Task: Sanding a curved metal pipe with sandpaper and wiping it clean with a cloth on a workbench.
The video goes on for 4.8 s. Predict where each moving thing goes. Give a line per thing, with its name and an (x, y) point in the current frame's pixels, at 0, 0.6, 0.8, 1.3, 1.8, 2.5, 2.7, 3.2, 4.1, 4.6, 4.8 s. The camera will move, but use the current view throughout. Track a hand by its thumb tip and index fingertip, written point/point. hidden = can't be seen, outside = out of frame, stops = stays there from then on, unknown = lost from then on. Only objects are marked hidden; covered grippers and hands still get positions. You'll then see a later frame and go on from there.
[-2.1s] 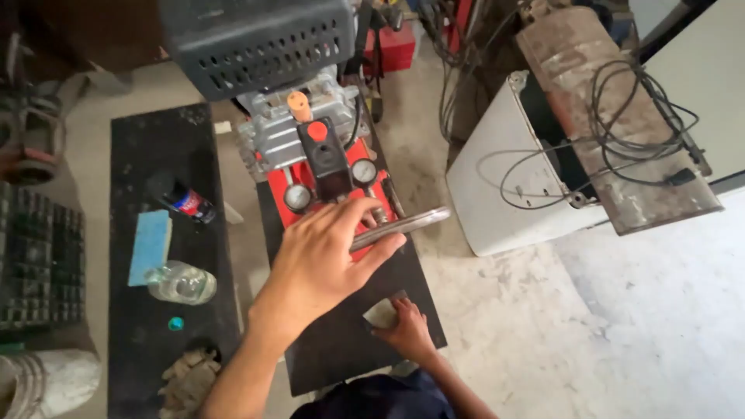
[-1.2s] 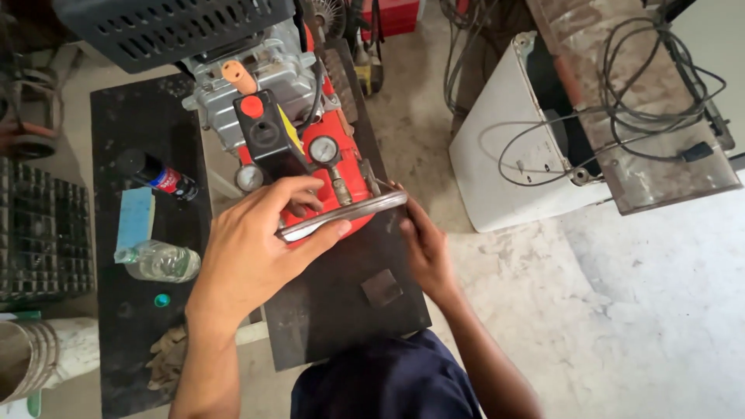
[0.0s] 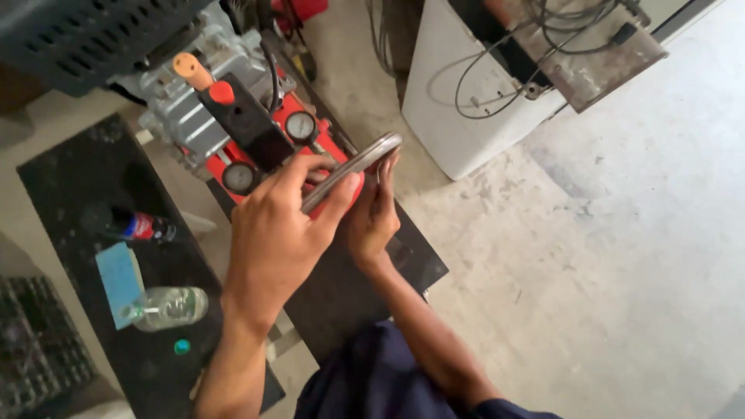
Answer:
grey-green sandpaper piece: (382, 170) (384, 164) (396, 165) (403, 154) (397, 157) (394, 153) (399, 139) (399, 152) (398, 149) (404, 141) (399, 124)
left hand: (353, 182)/(332, 175) (349, 180)/(322, 167) (347, 178)/(323, 167) (351, 174)/(322, 164) (354, 175)/(321, 161) (351, 174)/(320, 164) stops
right hand: (372, 185)/(392, 161) (380, 184)/(385, 172) (389, 180)/(404, 163) (394, 175)/(403, 159) (390, 176)/(390, 178) (386, 173)/(399, 152) (393, 164)/(402, 139) (392, 172)/(400, 152) (390, 175)/(403, 145) (393, 168)/(409, 140) (402, 153)/(412, 122)

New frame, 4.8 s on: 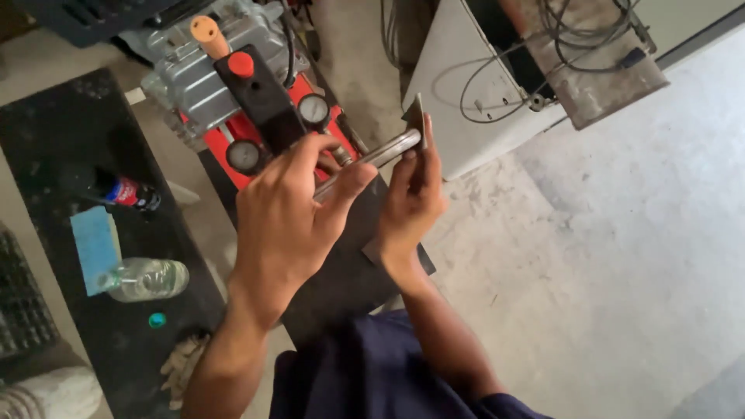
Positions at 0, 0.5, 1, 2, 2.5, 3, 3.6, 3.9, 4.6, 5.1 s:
grey-green sandpaper piece: (416, 122) (405, 152) (396, 169) (404, 153) (391, 170) (390, 171) (391, 172) (386, 171) (396, 164) (405, 151)
left hand: (366, 174)/(341, 158) (360, 177)/(338, 163) (360, 178)/(337, 159) (363, 174)/(340, 153) (356, 178)/(338, 161) (362, 176)/(345, 154) (361, 178)/(338, 160) (357, 175)/(335, 158) stops
right hand: (415, 152)/(429, 122) (399, 170)/(410, 145) (392, 180)/(404, 157) (394, 173)/(411, 148) (389, 180)/(387, 172) (386, 179)/(389, 200) (388, 183)/(391, 170) (383, 182)/(381, 195) (391, 180)/(405, 156) (403, 170)/(412, 146)

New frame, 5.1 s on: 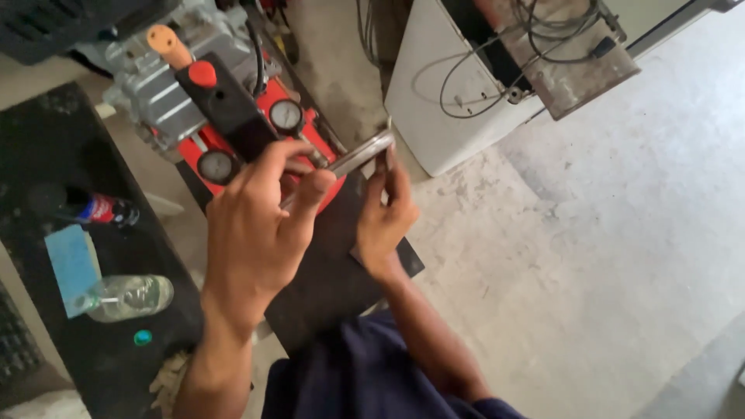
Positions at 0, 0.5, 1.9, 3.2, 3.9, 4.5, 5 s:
grey-green sandpaper piece: (385, 151) (279, 188) (328, 319) (314, 190) (345, 163) hidden hidden
left hand: (326, 179)/(311, 153) (91, 265)/(202, 109) (298, 318)/(310, 311) (120, 218)/(170, 180) (74, 229)/(148, 185) (134, 226)/(240, 120) (145, 219)/(250, 117)
right hand: (384, 170)/(392, 145) (291, 247)/(262, 232) (334, 339)/(316, 290) (313, 243)/(305, 206) (343, 219)/(321, 186) (313, 210)/(325, 202) (317, 225)/(312, 210)

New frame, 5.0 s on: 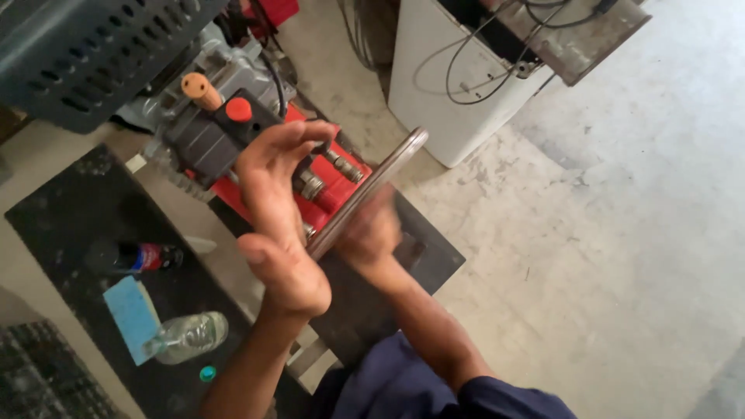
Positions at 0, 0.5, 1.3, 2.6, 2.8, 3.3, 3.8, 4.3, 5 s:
grey-green sandpaper piece: hidden (424, 139) (412, 134) (292, 260) (372, 306) (264, 300) (307, 222) (316, 215) (318, 258)
left hand: (247, 251)/(305, 138) (244, 254)/(305, 139) (172, 291)/(268, 145) (97, 374)/(172, 222) (139, 413)/(193, 299) (257, 314)/(253, 292) (310, 232)/(260, 264) (320, 223)/(295, 253) (293, 270)/(327, 239)
right hand: (365, 233)/(359, 219) (381, 182)/(408, 167) (398, 202)/(383, 182) (351, 324)/(308, 285) (408, 299)/(399, 262) (398, 281)/(410, 246) (395, 118)/(321, 51) (393, 61)/(333, 41) (429, 41)/(366, 37)

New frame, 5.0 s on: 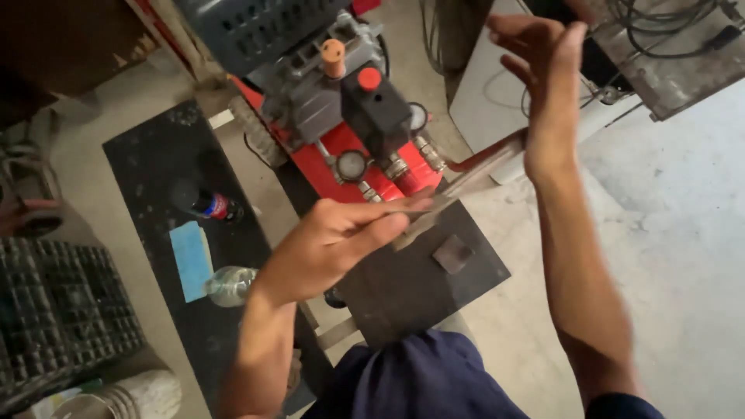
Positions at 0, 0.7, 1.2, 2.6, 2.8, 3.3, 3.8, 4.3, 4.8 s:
grey-green sandpaper piece: (421, 219) (467, 195) (465, 190) (424, 236) (479, 180) (382, 302) (369, 273) stops
olive-brown cloth rag: (293, 372) (293, 372) (293, 372) (293, 372) (293, 372) (293, 372) (240, 393) (329, 364) (493, 362)
left hand: (400, 224)/(425, 206) (449, 185)/(470, 163) (444, 194)/(478, 175) (404, 221)/(439, 200) (447, 199)/(484, 185) (370, 287)/(373, 282) (295, 366)/(263, 360) (358, 365)/(365, 337) (459, 331)/(463, 299)
right hand: (584, 32)/(504, 25) (571, 36)/(486, 40) (562, 35)/(485, 47) (568, 35)/(490, 50) (568, 34)/(498, 48) (564, 72)/(506, 60) (491, 250)/(476, 249) (393, 334)/(380, 307) (471, 297)/(460, 278)

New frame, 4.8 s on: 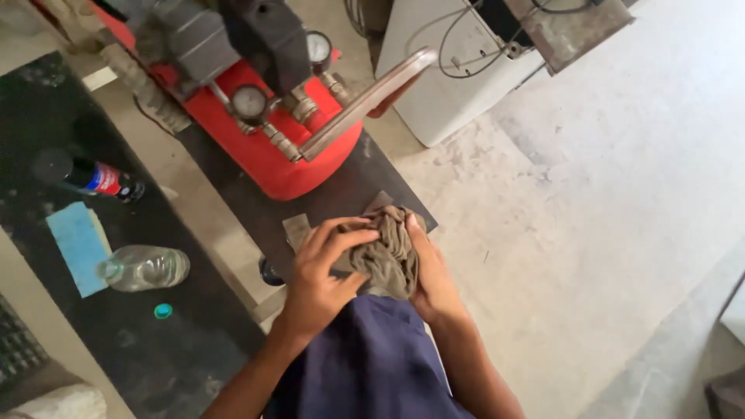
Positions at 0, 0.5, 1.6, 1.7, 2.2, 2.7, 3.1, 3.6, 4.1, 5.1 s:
olive-brown cloth rag: (384, 250) (381, 259) (370, 83) (346, 94) (374, 77) (307, 150) (252, 166) (257, 169) (315, 147) (362, 197)
left hand: (376, 262)/(375, 226) (381, 216)/(376, 237) (248, 225)/(259, 226) (262, 211)/(272, 213) (247, 216)/(256, 216) (223, 234)/(229, 230) (189, 277)/(193, 270) (223, 259)/(233, 254) (265, 264)/(271, 257) (387, 206)/(371, 170)
right hand: (387, 230)/(379, 217) (394, 255)/(397, 240) (369, 82)/(354, 89) (334, 93)/(328, 109) (389, 95)/(366, 79) (344, 145)/(333, 120) (321, 137)/(306, 111) (297, 99)/(291, 96) (383, 62)/(384, 82) (397, 191)/(417, 179)

